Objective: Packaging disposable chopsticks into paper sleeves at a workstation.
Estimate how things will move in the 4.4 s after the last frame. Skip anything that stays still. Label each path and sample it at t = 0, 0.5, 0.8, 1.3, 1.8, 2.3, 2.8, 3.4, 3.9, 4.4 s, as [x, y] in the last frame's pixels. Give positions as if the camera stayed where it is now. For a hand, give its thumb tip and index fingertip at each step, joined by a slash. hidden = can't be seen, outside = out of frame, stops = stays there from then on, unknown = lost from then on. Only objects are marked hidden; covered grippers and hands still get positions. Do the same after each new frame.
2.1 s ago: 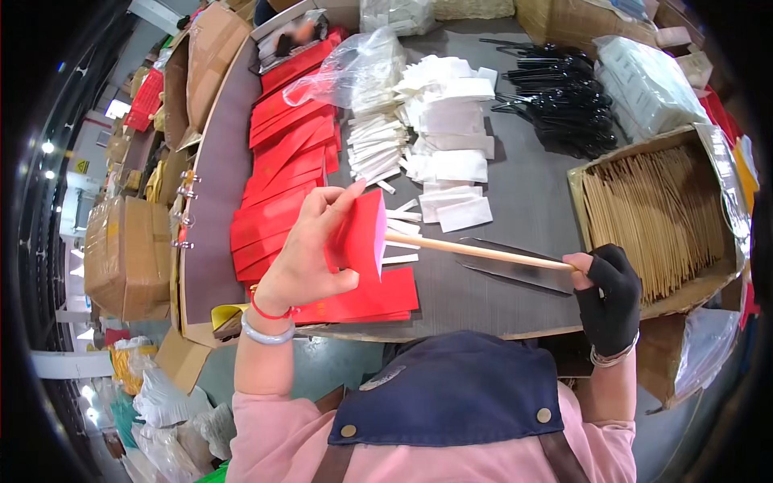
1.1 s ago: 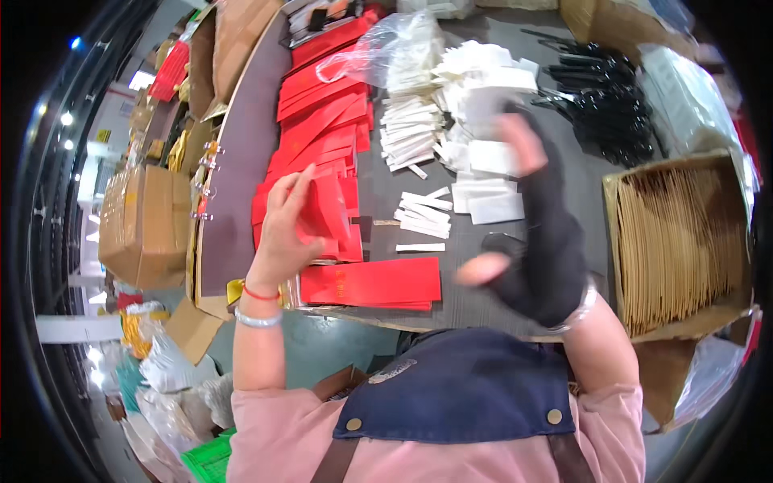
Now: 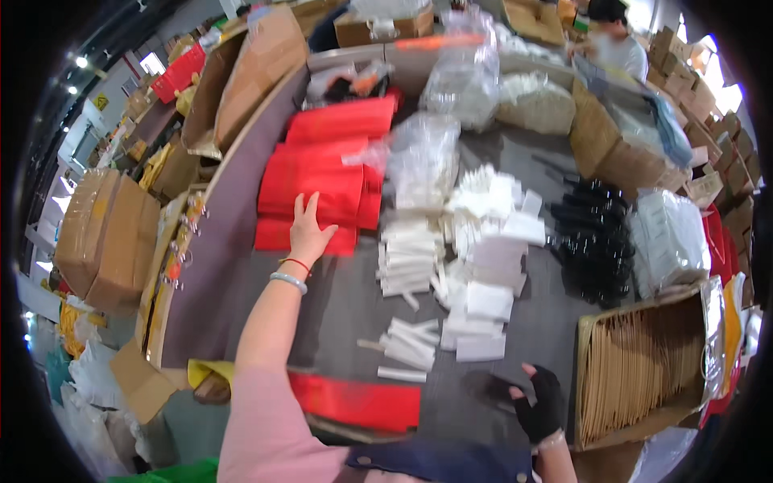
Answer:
curved metal guide scoop: [495, 391] [497, 400] [475, 409] [425, 408] [440, 410] [440, 410] [440, 410] [459, 398] [483, 388] [468, 407]
red paper sleeve: [310, 197] [312, 259] [312, 259] hidden hidden hidden hidden hidden hidden hidden
pile of red paper sleeves: [324, 175] [314, 213] stops
red paper sleeve: [356, 402] [356, 402] [356, 402] [346, 396] [353, 402] [353, 402] [347, 398] [361, 394] [294, 287] [294, 287]
pair of wooden chopsticks: hidden hidden hidden hidden hidden [627, 372] [454, 408] hidden hidden hidden
folded white napkin: [481, 348] [481, 348] [481, 348] [481, 348] [481, 348] [478, 348] [444, 409] hidden hidden hidden
thin white toothpick packet: [402, 374] [402, 374] [402, 374] [402, 374] [454, 354] [465, 352] hidden hidden hidden hidden
left hand: [329, 227]/[308, 191] [406, 396]/[394, 374] [408, 400]/[382, 362] [399, 391]/[389, 358] [439, 356]/[439, 349] [457, 359]/[454, 345] [404, 421]/[411, 387] [420, 411]/[446, 390] [418, 405]/[408, 366] [401, 401]/[376, 359]
right hand: [515, 393]/[526, 368] [505, 415]/[517, 386] [481, 420]/[485, 390] [425, 420]/[434, 385] [607, 391]/[616, 387] [623, 390]/[628, 386] [503, 415]/[497, 403] [448, 411]/[463, 384] [485, 408]/[503, 379] [467, 425]/[478, 392]

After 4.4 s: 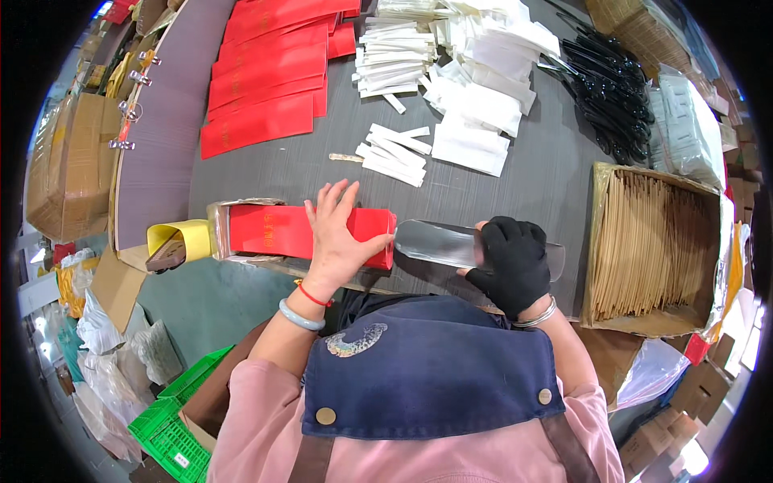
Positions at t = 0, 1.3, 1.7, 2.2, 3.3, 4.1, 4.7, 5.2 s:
curved metal guide scoop: [469, 249] [433, 240] stops
pair of wooden chopsticks: hidden hidden hidden hidden hidden [643, 263] [578, 204] [510, 203]
folded white napkin: hidden hidden hidden hidden [465, 158] [457, 159] [454, 168] [448, 218]
left hand: [387, 239]/[355, 186] [378, 172]/[377, 168] [375, 169]/[377, 165] [374, 179]/[377, 176] [440, 173]/[448, 166] [434, 179]/[452, 158] [434, 177]/[436, 168] [427, 223]/[425, 214]
right hand: [467, 272]/[481, 228] [625, 222]/[641, 223] [674, 242]/[682, 240] [665, 224]/[675, 230] [611, 283]/[623, 278] [636, 280]/[638, 280] [560, 244]/[560, 238] [540, 255]/[539, 246]

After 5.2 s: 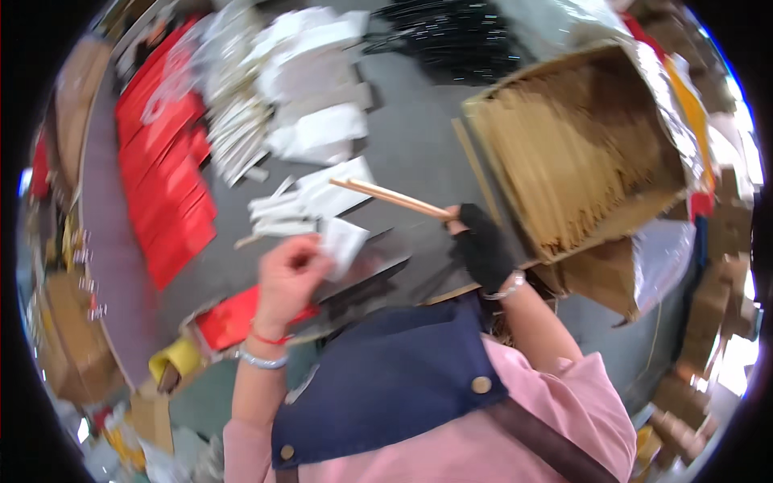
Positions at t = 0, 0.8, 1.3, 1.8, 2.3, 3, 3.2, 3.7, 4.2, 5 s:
curved metal guide scoop: [356, 270] [356, 270] [348, 260] [375, 250] [375, 262] [349, 267] stops
red paper sleeve: [248, 316] [245, 318] [256, 311] [173, 266] stops
pair of wooden chopsticks: [393, 198] [357, 264] hidden hidden hidden hidden hidden hidden hidden hidden
folded white napkin: [341, 248] [351, 270] hidden hidden hidden hidden hidden hidden hidden hidden
thin white toothpick packet: hidden hidden hidden hidden hidden [295, 229] [285, 232] [270, 248] [275, 247] [274, 242]
left hand: [325, 262]/[319, 256] [322, 312]/[297, 271] [331, 285]/[327, 253] [305, 286]/[258, 261] [318, 286]/[269, 260] [276, 238]/[277, 226] [274, 239]/[273, 234] [276, 242]/[273, 239] [282, 243]/[280, 241] [284, 234]/[281, 230]
right hand: [450, 226]/[445, 218] [415, 245]/[403, 234] [346, 282]/[339, 250] [390, 273]/[381, 228] [387, 284]/[375, 243] [467, 207]/[483, 185] [505, 217]/[514, 209] [577, 233]/[581, 228] [603, 239]/[611, 234] [572, 349]/[568, 355]

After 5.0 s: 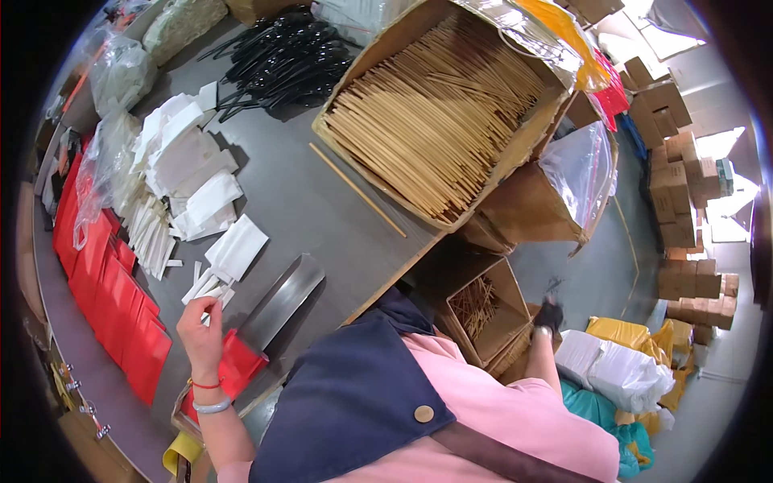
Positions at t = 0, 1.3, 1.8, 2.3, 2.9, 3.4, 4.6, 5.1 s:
curved metal guide scoop: [274, 312] [274, 312] [274, 312] [275, 285] [291, 294] [279, 318] stops
red paper sleeve: [227, 372] [229, 379] [238, 372] [207, 370] [133, 347] stops
pair of wooden chopsticks: hidden hidden hidden hidden hidden hidden [423, 103] [288, 306]
folded white napkin: hidden hidden hidden hidden [234, 252] [234, 252] [242, 266] [282, 321]
left hand: [215, 304]/[212, 302] [273, 339]/[246, 317] [281, 340]/[245, 311] [236, 352]/[235, 340] [263, 338]/[215, 332] [224, 315]/[220, 314] [233, 280]/[227, 276] [277, 356]/[244, 330]
right hand: [544, 296]/[544, 303] [320, 268]/[304, 262] [313, 260]/[307, 253] [305, 297]/[277, 263] [311, 307]/[283, 274] [346, 214]/[353, 183] [443, 130]/[447, 120] [323, 270]/[307, 269]

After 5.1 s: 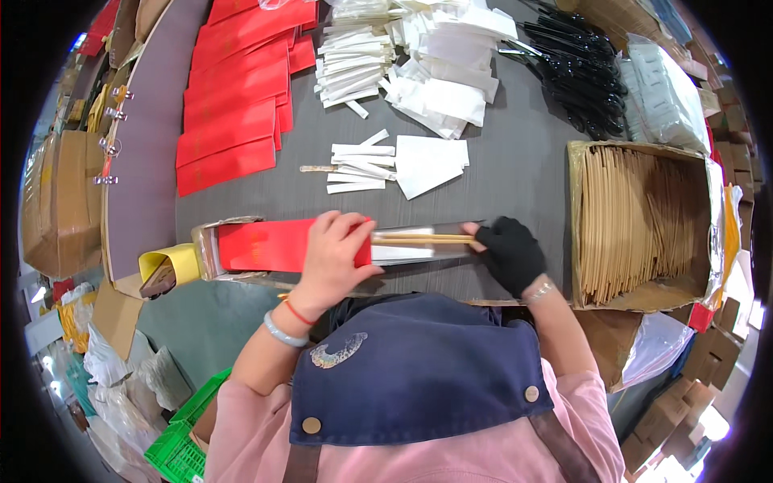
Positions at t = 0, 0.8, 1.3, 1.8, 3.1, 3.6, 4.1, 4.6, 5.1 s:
curved metal guide scoop: [411, 245] [472, 212] [455, 240] [411, 240] [411, 240] [437, 222] [466, 223] [430, 241] [414, 240]
red paper sleeve: [296, 245] [265, 176] [224, 144] [224, 144] [224, 144] [224, 144] hidden hidden hidden
red paper sleeve: hidden [294, 246] [294, 246] [294, 246] [290, 243] [313, 239] [228, 130] stops
folded white napkin: [431, 169] [431, 169] [431, 169] [431, 169] [414, 240] [351, 178] [285, 116] stops
left hand: [372, 268]/[372, 224] [320, 194]/[331, 188] [373, 242]/[333, 197] [351, 188]/[349, 183] [369, 266]/[368, 221] [396, 243]/[412, 210] [345, 218]/[324, 178] [377, 241]/[334, 192] [271, 147]/[265, 94]
right hand: [478, 244]/[468, 230] [473, 240]/[492, 198] [452, 263]/[463, 221] [529, 215]/[543, 191] [479, 244]/[473, 231] [409, 246]/[418, 211] [462, 249]/[480, 207] [423, 264]/[432, 223] [479, 231]/[496, 194]

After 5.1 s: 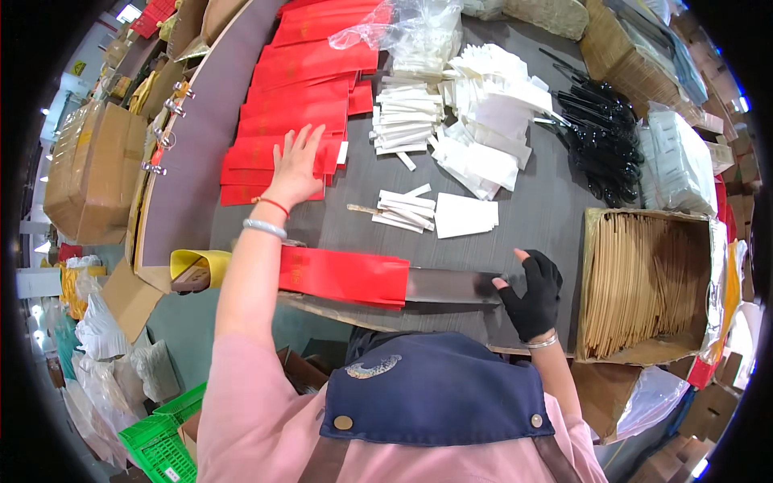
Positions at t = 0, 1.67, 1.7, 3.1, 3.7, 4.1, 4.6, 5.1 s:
curved metal guide scoop: [441, 286] [441, 286] [441, 286] [441, 286] [441, 286] [441, 286] [484, 266] [480, 287]
red paper sleeve: [284, 153] [232, 161] [231, 148] [288, 175] stops
red paper sleeve: [336, 277] [336, 277] [336, 277] [336, 277] [334, 270] [345, 275] [315, 223] [272, 171]
pair of wooden chopsticks: hidden hidden hidden [648, 272] [467, 284] [453, 276] hidden hidden
folded white napkin: [466, 216] [466, 216] [466, 216] [470, 213] [451, 283] [440, 281] hidden hidden
left hand: [317, 178]/[319, 126] [264, 157]/[231, 110] [267, 156]/[234, 111] [445, 225]/[445, 206] [404, 299]/[409, 258] [418, 302]/[432, 257] [373, 247]/[384, 238] [405, 281]/[374, 231]
right hand: [500, 283]/[519, 251] [513, 275]/[527, 248] [512, 275]/[526, 249] [637, 310]/[642, 308] [520, 297]/[513, 282] [492, 281]/[491, 267] [478, 294]/[497, 256] [472, 311]/[486, 271]

